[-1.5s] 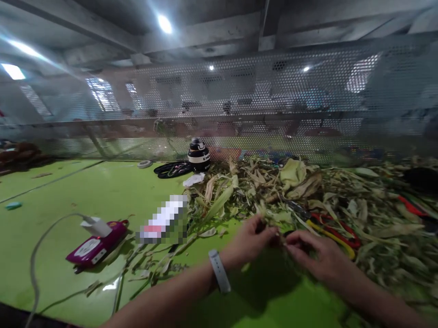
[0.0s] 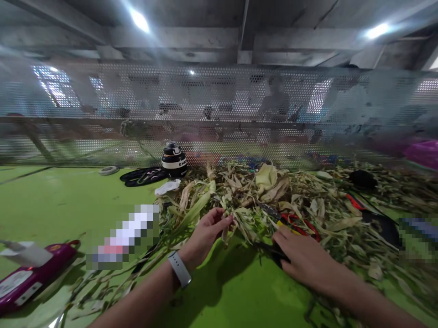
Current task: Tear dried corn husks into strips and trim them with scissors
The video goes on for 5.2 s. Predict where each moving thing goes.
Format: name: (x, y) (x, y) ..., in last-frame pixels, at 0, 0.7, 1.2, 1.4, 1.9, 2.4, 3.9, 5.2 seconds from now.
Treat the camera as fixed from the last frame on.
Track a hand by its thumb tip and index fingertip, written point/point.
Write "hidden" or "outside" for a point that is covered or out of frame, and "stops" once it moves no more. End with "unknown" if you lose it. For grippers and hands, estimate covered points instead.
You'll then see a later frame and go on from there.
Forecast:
black scissors: (272, 251) (274, 250) (278, 244) (280, 227) (270, 236) (273, 242) (275, 236) (279, 230)
thin corn husk strip: (231, 221) (231, 221) (229, 217) (227, 216) (232, 219) (243, 225) (251, 235) (257, 242)
left hand: (232, 218)/(228, 216) (229, 215)/(225, 214) (225, 211)/(221, 208) (224, 209)/(219, 209) (227, 212)/(225, 210) (238, 221)/(237, 219) (246, 232)/(245, 224) (254, 246)/(250, 238)
right hand: (288, 258)/(277, 248) (290, 259)/(282, 251) (293, 258)/(278, 241) (286, 242)/(275, 225) (268, 250)/(263, 234) (263, 251)/(260, 234) (261, 242)/(266, 220) (268, 239)/(268, 221)

